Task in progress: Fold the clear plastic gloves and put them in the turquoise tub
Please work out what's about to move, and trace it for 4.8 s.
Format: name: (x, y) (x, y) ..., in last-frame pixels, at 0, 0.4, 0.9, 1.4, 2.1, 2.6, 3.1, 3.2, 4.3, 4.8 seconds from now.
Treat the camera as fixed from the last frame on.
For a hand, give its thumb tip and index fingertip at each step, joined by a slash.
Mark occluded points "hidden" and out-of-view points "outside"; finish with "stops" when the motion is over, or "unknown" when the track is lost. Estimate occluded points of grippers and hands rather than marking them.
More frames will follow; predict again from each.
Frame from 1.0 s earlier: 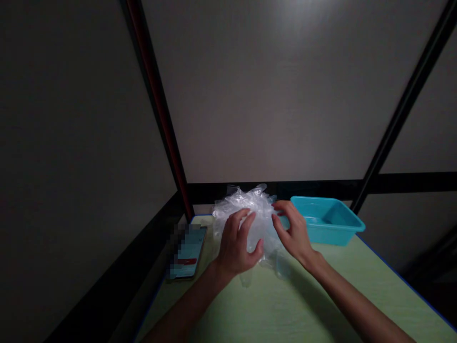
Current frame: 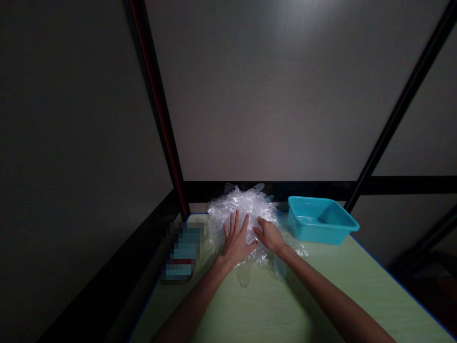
clear plastic glove: hidden hidden (282, 209) (277, 253) (274, 268) (276, 278) (266, 301) (265, 304) (292, 312) (287, 304)
left hand: (253, 242)/(248, 216) (264, 224)/(250, 194) (240, 207)/(235, 198) (248, 237)/(251, 233) (259, 263)/(257, 241) (254, 268)/(262, 242) (251, 280)/(266, 256) (248, 280)/(265, 259) (281, 334)/(286, 289) outside/(272, 288)
right hand: (253, 228)/(254, 220) (256, 203)/(255, 210) (292, 194)/(277, 200) (290, 244)/(279, 251) (279, 265)/(280, 253) (293, 271)/(297, 254) (277, 292)/(273, 282) (277, 303)/(280, 303) (278, 297)/(267, 274) (291, 287)/(285, 257)

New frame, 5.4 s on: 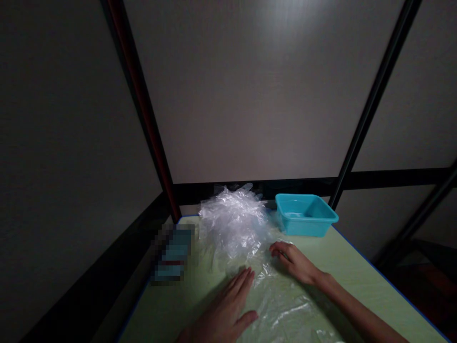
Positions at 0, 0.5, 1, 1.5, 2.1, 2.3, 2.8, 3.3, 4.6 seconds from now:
clear plastic glove: (275, 300) (263, 283) (262, 279) (264, 279) (268, 284) (272, 291) (274, 306) (279, 303) (281, 304)
left hand: (252, 316)/(255, 274) (250, 248)/(255, 244) (251, 258)/(255, 244) (269, 290)/(261, 262) (253, 292)/(264, 276) (256, 316)/(261, 278) (267, 328)/(272, 283) (255, 307)/(262, 278) (266, 269)/(265, 261)
right hand: (277, 253)/(270, 254) (258, 238)/(257, 234) (274, 258)/(263, 255) (274, 282)/(266, 260) (277, 273)/(271, 250) (278, 267)/(272, 246) (276, 285)/(263, 265) (277, 260)/(276, 256) (297, 264)/(287, 261)

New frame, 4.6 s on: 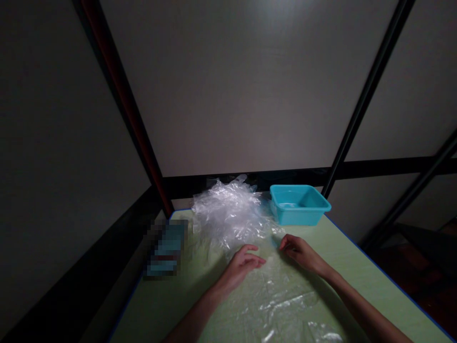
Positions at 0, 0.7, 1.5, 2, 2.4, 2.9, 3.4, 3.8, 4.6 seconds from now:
clear plastic glove: (275, 293) (270, 297) (275, 309) (275, 310) (272, 306) (273, 303) (271, 299) (272, 302) (276, 303)
left hand: (261, 260)/(259, 252) (262, 304)/(268, 270) (242, 307)/(251, 299) outside/(261, 329) outside/(249, 300) outside/(285, 319) outside/(278, 332) outside/(264, 316) outside/(300, 337)
right hand: (291, 254)/(282, 251) (273, 307)/(266, 269) outside outside (292, 271)/(293, 275) outside/(275, 299) outside/(277, 298) (296, 294)/(286, 260) (280, 287)/(261, 271)

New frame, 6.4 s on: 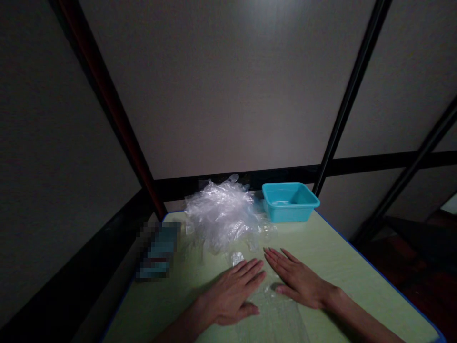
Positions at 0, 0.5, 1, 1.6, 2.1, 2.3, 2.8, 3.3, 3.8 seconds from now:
clear plastic glove: (268, 295) (269, 302) (270, 316) (272, 325) (272, 318) (272, 314) (272, 314) (272, 314) (268, 296)
left hand: (259, 317)/(269, 275) outside/(265, 294) (246, 341)/(255, 280) outside/(273, 327) outside/(273, 323) outside/(273, 327) outside outside/(278, 339) (255, 303)/(267, 306)
right hand: (277, 292)/(265, 257) outside/(269, 295) outside/(279, 301) outside outside/(282, 334) outside/(281, 334) outside/(275, 329) outside/(272, 327) (286, 297)/(272, 301)

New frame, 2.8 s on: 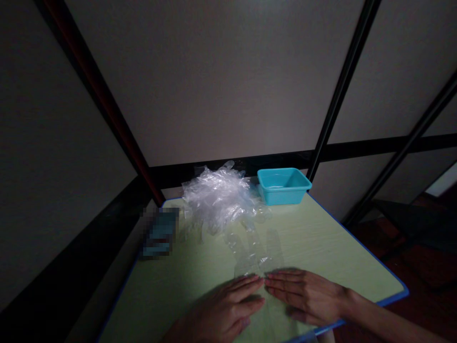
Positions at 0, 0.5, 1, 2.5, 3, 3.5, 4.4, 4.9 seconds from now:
clear plastic glove: (264, 280) (264, 280) (260, 265) (258, 258) (258, 259) (257, 258) (258, 262) (256, 277)
left hand: (245, 321)/(271, 306) (247, 311)/(269, 298) (249, 271)/(260, 273) (251, 306)/(258, 262) (245, 306)/(254, 263) (237, 296)/(248, 279) (233, 255)/(234, 263) (255, 239)/(257, 228)
right hand: (293, 322)/(266, 291) (290, 313)/(264, 290) (276, 265)/(264, 270) (274, 307)/(264, 257) (281, 302)/(269, 261) (288, 280)/(288, 287) (286, 255)/(289, 265) (289, 279)/(294, 286)

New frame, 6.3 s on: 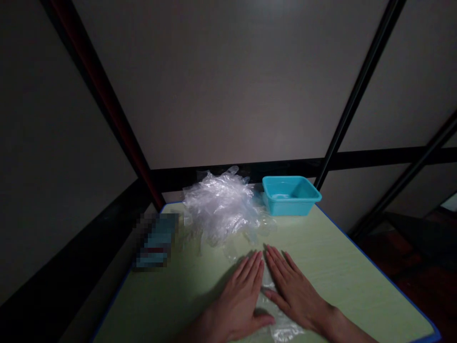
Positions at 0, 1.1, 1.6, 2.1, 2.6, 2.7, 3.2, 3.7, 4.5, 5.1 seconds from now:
clear plastic glove: (267, 295) (266, 296) (262, 288) (258, 285) (259, 271) (258, 270) (257, 271) (256, 271) (261, 268) (257, 273)
left hand: (271, 321)/(267, 263) (237, 293)/(247, 293) (237, 293)/(246, 294) (235, 288)/(243, 294) (232, 277)/(233, 257) (231, 274)/(228, 252) (232, 273)/(226, 249) (232, 275)/(228, 251) (279, 292)/(267, 253) (253, 297)/(250, 252)
right hand: (267, 293)/(264, 255) (301, 328)/(307, 335) (308, 330)/(297, 326) (293, 302)/(284, 300) (284, 271)/(283, 275) (284, 268)/(278, 258) (283, 265)/(277, 250) (267, 288)/(263, 250) (266, 288)/(262, 252) (269, 282)/(264, 246)

